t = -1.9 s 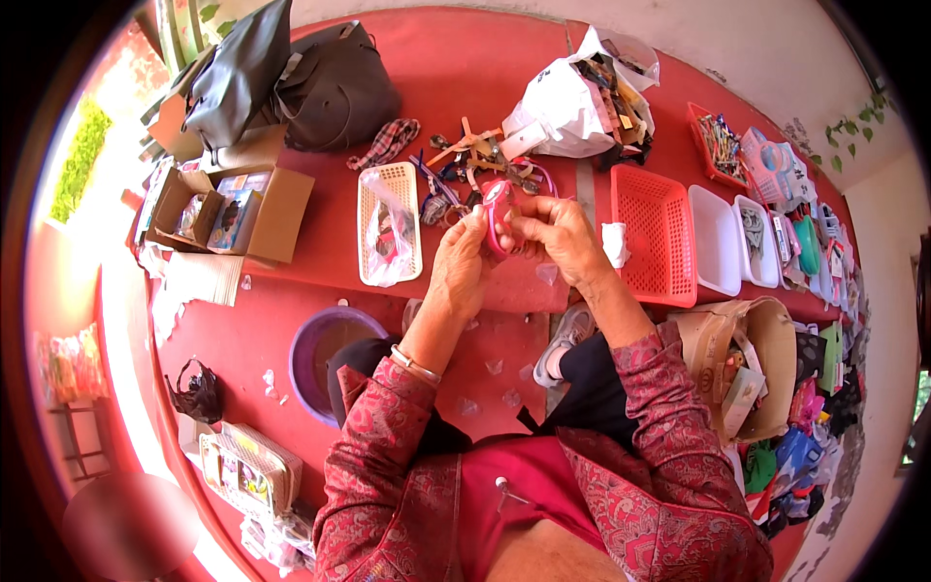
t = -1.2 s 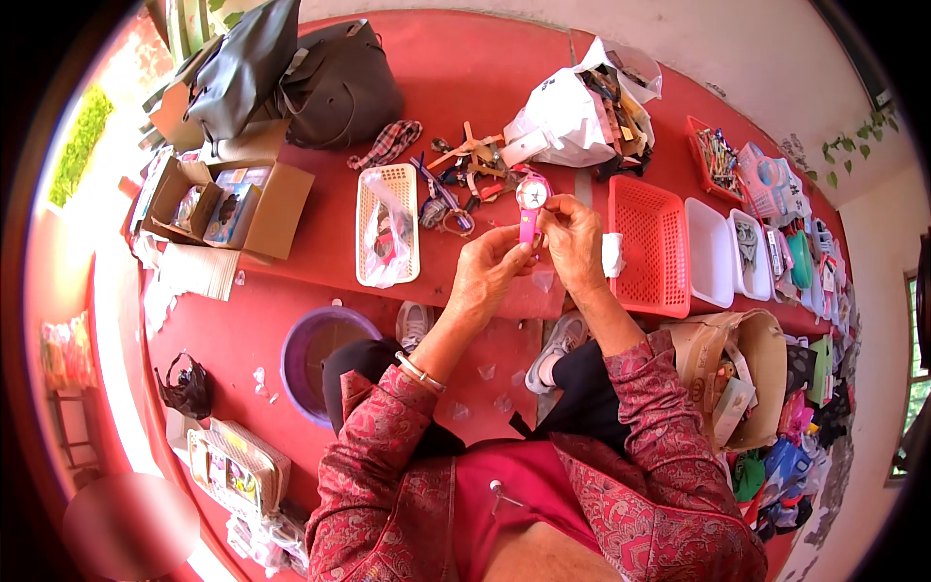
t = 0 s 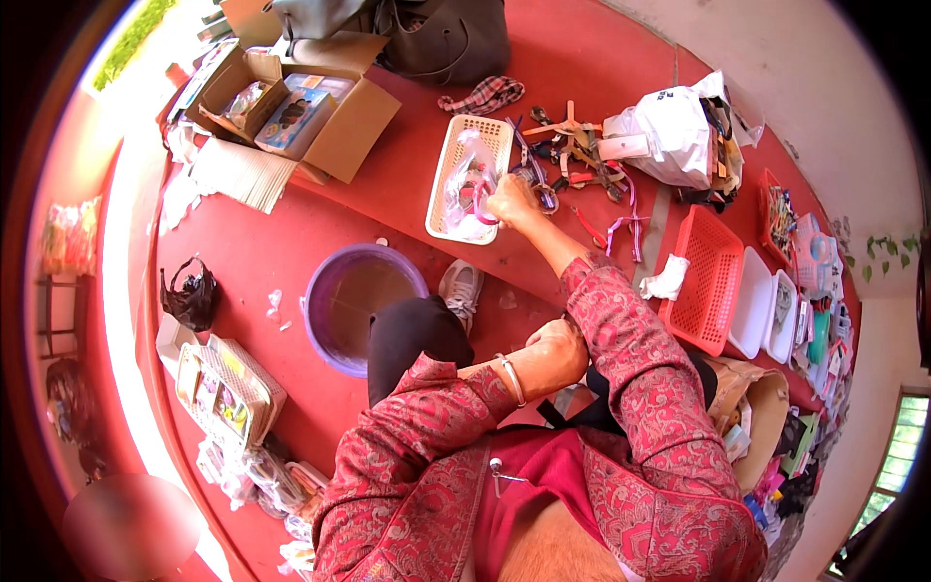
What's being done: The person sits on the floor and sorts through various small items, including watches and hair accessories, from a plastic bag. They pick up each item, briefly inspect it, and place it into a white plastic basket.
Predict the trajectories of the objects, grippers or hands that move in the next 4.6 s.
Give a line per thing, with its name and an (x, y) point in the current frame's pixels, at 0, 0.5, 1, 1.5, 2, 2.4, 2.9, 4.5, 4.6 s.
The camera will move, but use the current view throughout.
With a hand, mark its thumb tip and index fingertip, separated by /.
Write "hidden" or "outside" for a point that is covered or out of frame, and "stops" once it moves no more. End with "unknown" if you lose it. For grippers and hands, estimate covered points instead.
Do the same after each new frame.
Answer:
pink strap watch: (483, 201) (467, 182) (469, 190) stops
beige and gold watch: (544, 199) (544, 199) (544, 199) (544, 199) (536, 203) (620, 173) (642, 215) (650, 234) (650, 231)
left hand: (556, 369)/(558, 362) (549, 371)/(554, 356) (563, 367)/(576, 343) (554, 368)/(554, 360) (551, 366)/(549, 362) (577, 331)/(578, 330) (621, 208)/(639, 228) (643, 243)/(651, 252) (641, 238)/(652, 249)
right hand: (495, 197)/(499, 205) (478, 186)/(480, 189) (486, 189)/(490, 192) (487, 208)/(495, 214) (537, 217)/(540, 215) (622, 189)/(618, 190) (657, 238)/(655, 227) (670, 230)/(673, 226) (674, 227)/(676, 223)

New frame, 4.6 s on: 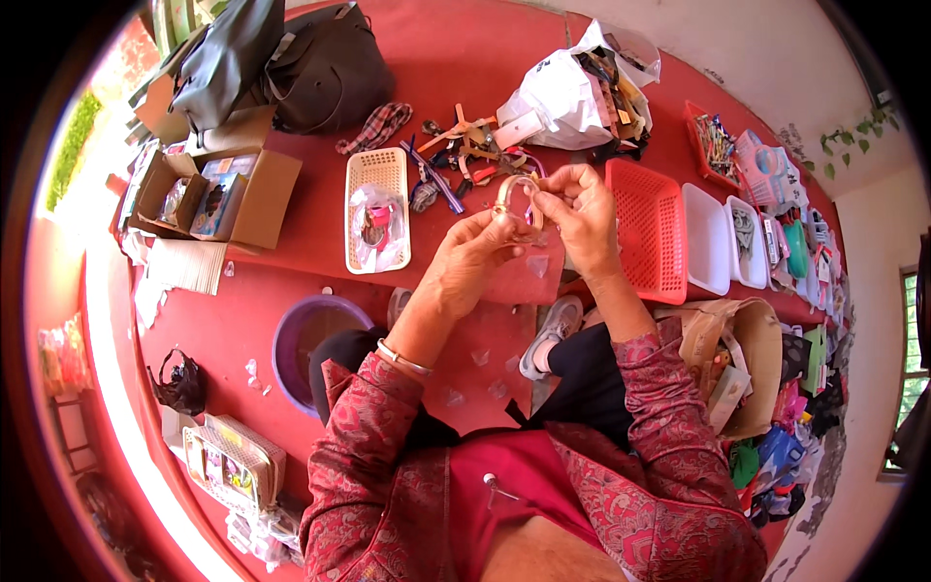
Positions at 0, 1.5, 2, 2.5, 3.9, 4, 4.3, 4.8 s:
beige and gold watch: (518, 205) (494, 191) (379, 229) (375, 230) hidden hidden hidden hidden
dark-faced metal watch: (516, 170) (516, 170) (516, 170) (516, 170) hidden hidden (517, 170) (518, 191)
left hand: (505, 216)/(525, 221) (514, 260)/(526, 276) (508, 371)/(512, 359) (509, 364)/(521, 339) (505, 360)/(503, 356) (507, 359)/(505, 356) (518, 354)/(515, 352) (507, 286)/(503, 278)
right hand: (546, 191)/(546, 186) (512, 202)/(503, 204) (387, 231)/(385, 235) (385, 227)/(386, 240) (490, 191)/(493, 189) (497, 189)/(501, 188) (532, 154)/(526, 156) (541, 157)/(529, 162)

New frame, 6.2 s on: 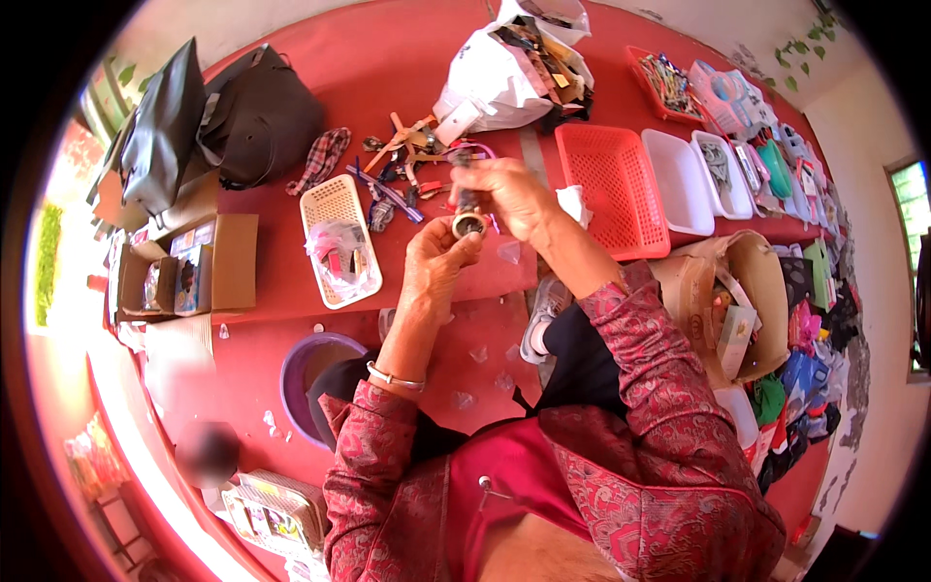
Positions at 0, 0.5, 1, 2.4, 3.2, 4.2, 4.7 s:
dark-faced metal watch: (467, 214) (423, 213) (341, 263) (353, 266) stops
silver metal watch: (381, 215) (381, 215) (381, 215) (378, 215) (448, 202) (452, 208) (460, 209)
left hand: (475, 229)/(473, 229) (507, 337)/(504, 332) (497, 362)/(495, 342) (498, 359)/(501, 343) (472, 306)/(470, 294) (451, 223)/(457, 201) (463, 224)/(463, 213)
right hand: (462, 167)/(459, 180) (428, 197)/(429, 208) (346, 260)/(348, 262) (390, 222)/(388, 219) (463, 193)/(451, 194) (477, 174)/(482, 181) (470, 188)/(467, 193)

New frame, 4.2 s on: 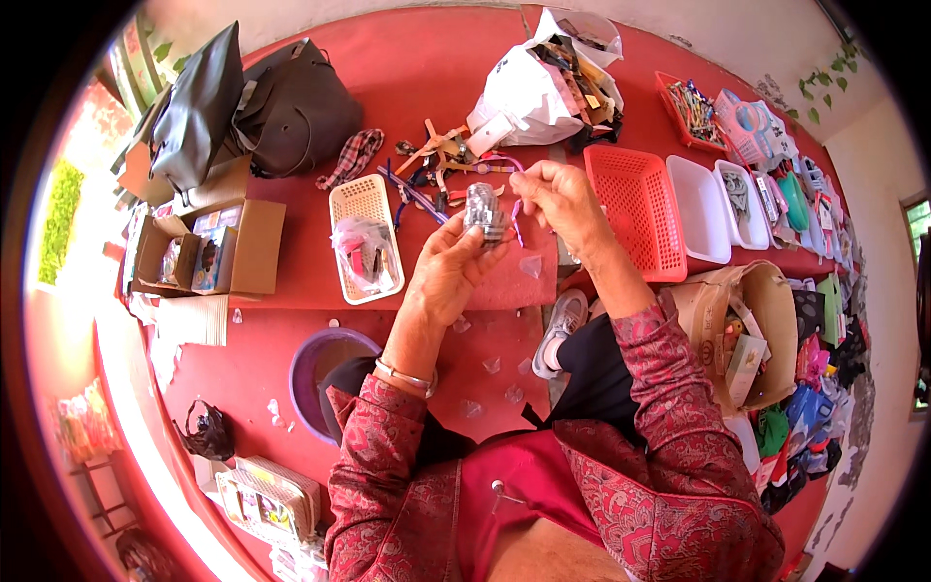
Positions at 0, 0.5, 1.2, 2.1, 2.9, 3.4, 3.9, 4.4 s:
silver metal watch: (484, 212) (492, 215) (484, 202) (368, 262) stops
red strap watch with gold case: (455, 196) (455, 196) (455, 196) (455, 196) (461, 204) (459, 215) (467, 165) (472, 200)
left hand: (482, 227)/(488, 208) (493, 230)/(493, 220) (493, 290)/(480, 279) (494, 368)/(491, 342) (506, 351)/(503, 348) (509, 354)/(504, 350) (505, 282)/(501, 264) (487, 212)/(487, 192)
right hand: (510, 183)/(513, 191) (502, 196)/(498, 201) (491, 195)/(490, 195) (372, 260)/(371, 253) (475, 208)/(472, 201) (475, 215)/(474, 206) (482, 177)/(488, 159) (494, 219)/(504, 192)

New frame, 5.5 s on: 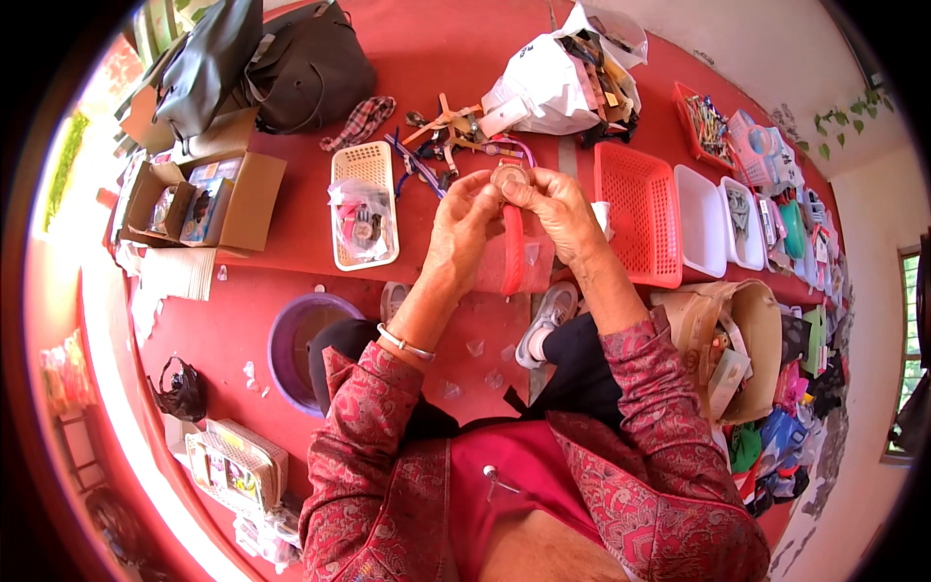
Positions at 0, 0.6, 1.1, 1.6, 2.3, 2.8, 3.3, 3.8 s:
red strap watch with gold case: (511, 183) (531, 173) (509, 180) (472, 201) (481, 253) (446, 253) (389, 228) (360, 212)
left hand: (498, 185)/(504, 178) (525, 232)/(515, 192) (506, 213)/(503, 218) (452, 184)/(485, 167) (488, 228)/(505, 233) (444, 216)/(460, 216) (454, 249)/(451, 218) (450, 247)/(452, 217)
right hand: (510, 182)/(505, 186) (548, 153)/(531, 156) (517, 176)/(509, 168) (499, 215)/(483, 200) (522, 227)/(481, 204) (455, 250)/(441, 213) (391, 224)/(393, 232) (368, 205)/(361, 216)

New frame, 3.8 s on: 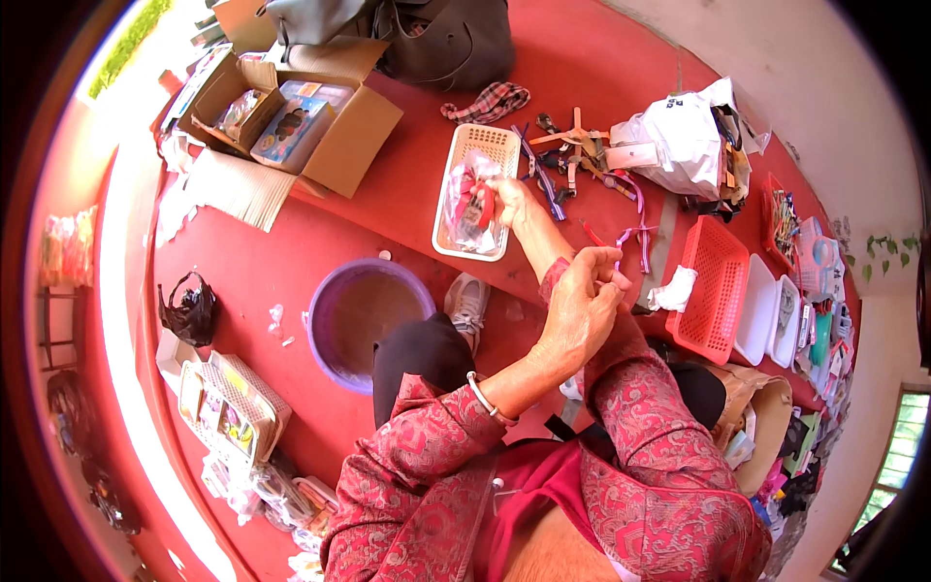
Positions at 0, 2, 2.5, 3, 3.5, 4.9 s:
red strap watch with gold case: (482, 198) (479, 173) (484, 170) (472, 181) (472, 181) hidden
clear plastic bag: (470, 201) (475, 175) (470, 178) (469, 192) (467, 186) (497, 192)
white perforated plastic basket: (476, 192) (476, 192) (476, 192) (476, 192) (476, 192) (506, 198)
left hand: (608, 287)/(614, 256) (480, 118)/(477, 117) (460, 117)/(455, 119) (463, 132)/(455, 134) (468, 115)/(464, 126) (486, 123)/(487, 110)
right hand: (487, 193)/(475, 200) (480, 190)/(484, 180) (495, 206)/(485, 181) (493, 233)/(488, 224) (482, 240)/(477, 230) (484, 243)/(474, 244)

